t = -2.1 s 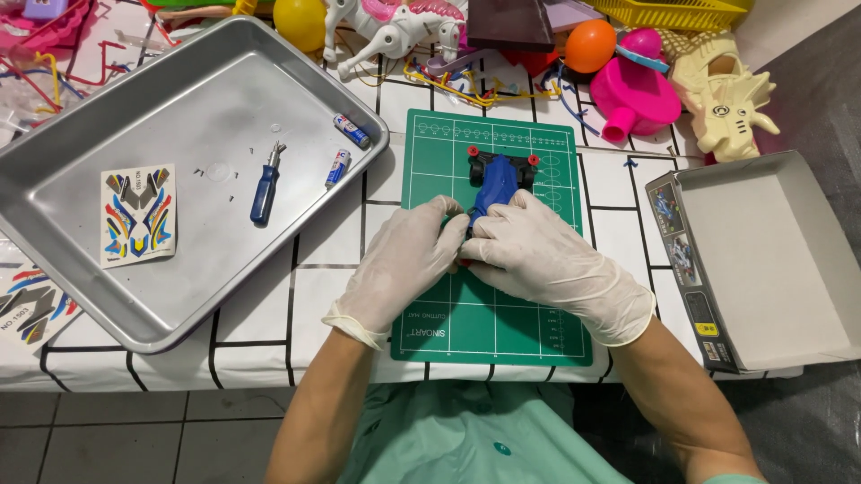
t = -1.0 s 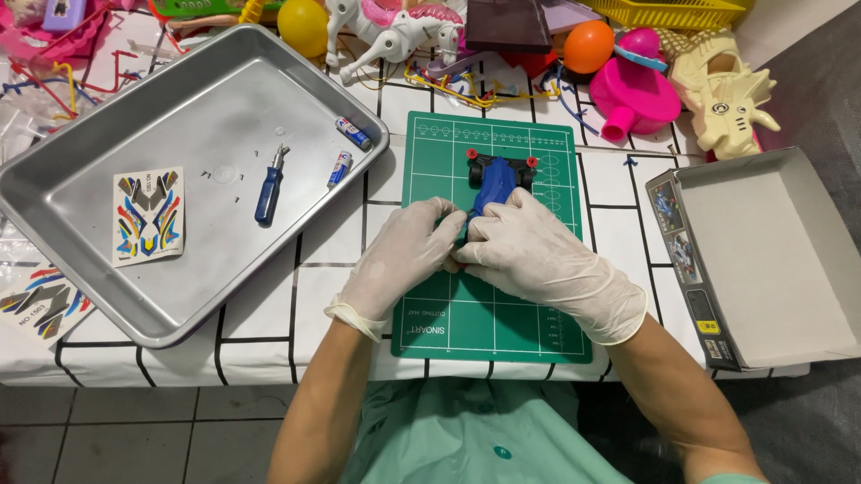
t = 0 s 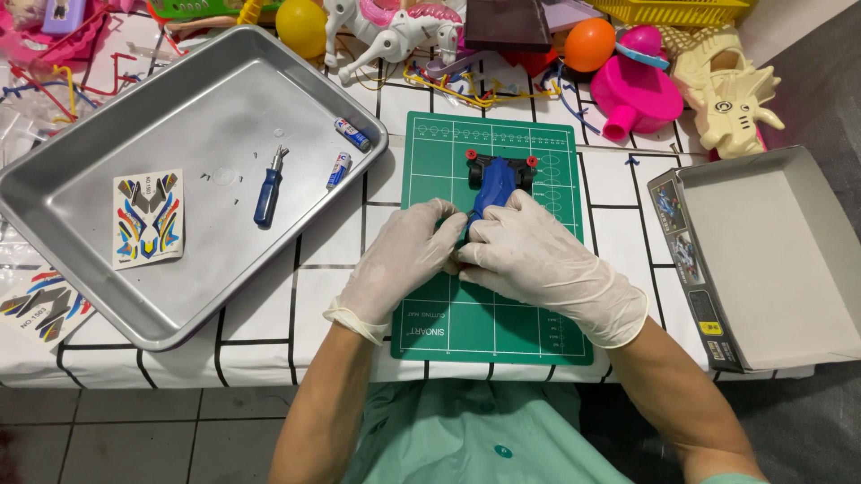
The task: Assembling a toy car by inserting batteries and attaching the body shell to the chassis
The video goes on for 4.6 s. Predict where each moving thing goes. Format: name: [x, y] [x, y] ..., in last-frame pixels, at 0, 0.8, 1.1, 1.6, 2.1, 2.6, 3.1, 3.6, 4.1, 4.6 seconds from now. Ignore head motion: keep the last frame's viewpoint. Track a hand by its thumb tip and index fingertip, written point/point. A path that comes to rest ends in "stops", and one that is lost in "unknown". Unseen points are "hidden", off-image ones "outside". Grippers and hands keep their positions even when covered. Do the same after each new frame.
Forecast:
blue-handled screwdriver: [269, 191] [269, 191] [269, 191] [269, 191] [273, 193] [301, 157] [584, 149] [632, 119] [610, 135] [607, 159]
tiny dark screw: [241, 179] [241, 179] [241, 179] hidden hidden hidden hidden hidden hidden [548, 147]
left hand: [459, 217]/[457, 219] [466, 215]/[462, 218] [458, 200]/[451, 206] [230, 179]/[228, 172] [280, 179]/[269, 177] [314, 176]/[305, 163] [596, 163]/[599, 158] [530, 127]/[526, 126] [538, 151]/[545, 135] [536, 159]/[542, 110]
right hand: [460, 269]/[470, 258] [476, 249]/[482, 233] [540, 178]/[533, 167] [557, 180]/[550, 169] [565, 181]/[559, 171] [567, 185]/[561, 174] [571, 166]/[572, 116] [639, 130]/[637, 87] [612, 143]/[605, 113] [590, 159]/[592, 140]

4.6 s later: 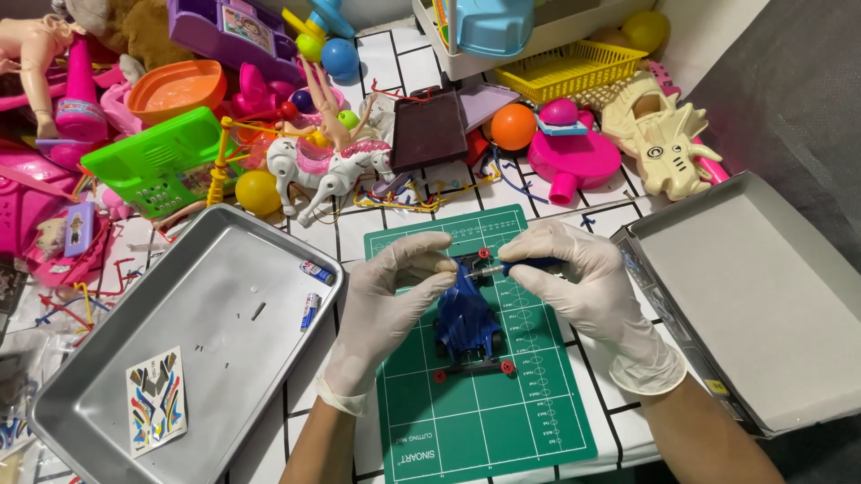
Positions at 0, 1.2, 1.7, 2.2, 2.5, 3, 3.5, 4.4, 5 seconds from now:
blue-handled screwdriver: [525, 266] [519, 264] [518, 262] [539, 237] [541, 224] [545, 220] [530, 217] [502, 236] [498, 239]
tiny dark screw: [461, 274] [457, 267] [456, 270] [474, 251] [482, 235] [491, 237] [493, 255] [469, 264] [468, 265]
left hand: [460, 281]/[451, 237] [460, 270]/[450, 230] [466, 274]/[451, 232] [452, 260]/[441, 221] [476, 284]/[464, 236] [477, 286]/[467, 240] [477, 287]/[467, 244] [477, 289]/[472, 250] [476, 290]/[474, 251]
right hand: [509, 270]/[503, 255] [502, 266]/[495, 250] [504, 266]/[496, 250] [516, 246]/[519, 206] [519, 231]/[543, 168] [525, 225]/[544, 165] [518, 223]/[536, 182] [490, 240]/[501, 214] [489, 243]/[496, 220]

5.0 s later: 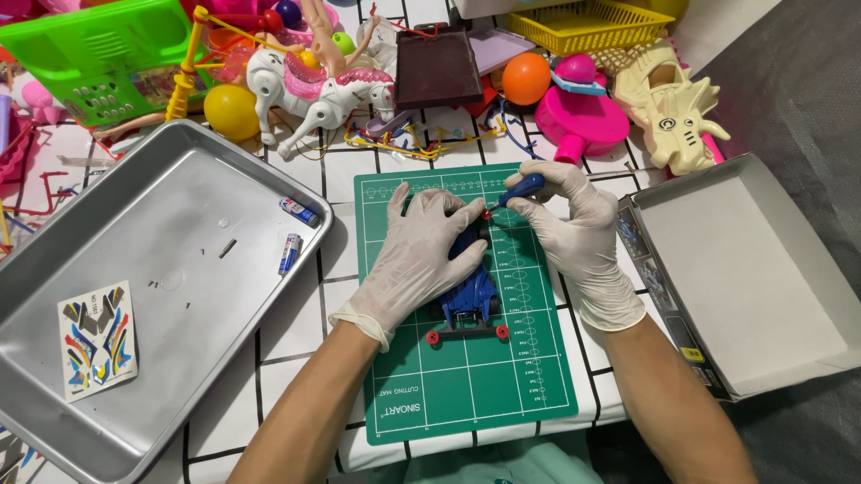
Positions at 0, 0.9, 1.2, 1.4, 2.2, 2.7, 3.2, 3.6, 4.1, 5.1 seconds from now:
blue-handled screwdriver: [519, 190] [505, 191] [502, 195] [503, 193] [502, 198] [503, 199] [503, 197] [500, 202] [504, 204] [511, 206]
right hand: [504, 195]/[518, 170] [505, 189]/[501, 162] [502, 189]/[504, 166] [508, 188]/[506, 166] [507, 192]/[507, 172] [507, 192]/[505, 169] [507, 197]/[501, 166] [506, 198]/[496, 178] [508, 204]/[495, 176] [498, 211]/[498, 169]

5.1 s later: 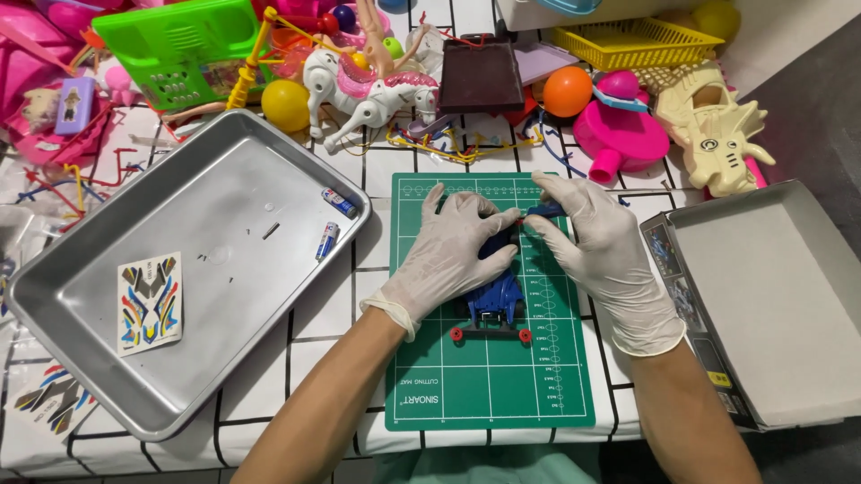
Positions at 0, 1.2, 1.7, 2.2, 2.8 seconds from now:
blue-handled screwdriver: [543, 211] [610, 188] [609, 192] [587, 216] [597, 215]
tiny dark screw: [248, 231] hidden hidden [527, 226] [529, 224]
left hand: [510, 251]/[516, 216] [244, 228]/[250, 223] [516, 226]/[520, 199] [522, 236]/[515, 202] [523, 238]/[514, 201]
right hand: [531, 215]/[535, 174] [587, 193]/[610, 150] [583, 196]/[606, 155] [562, 224]/[588, 188] [571, 225]/[599, 187]

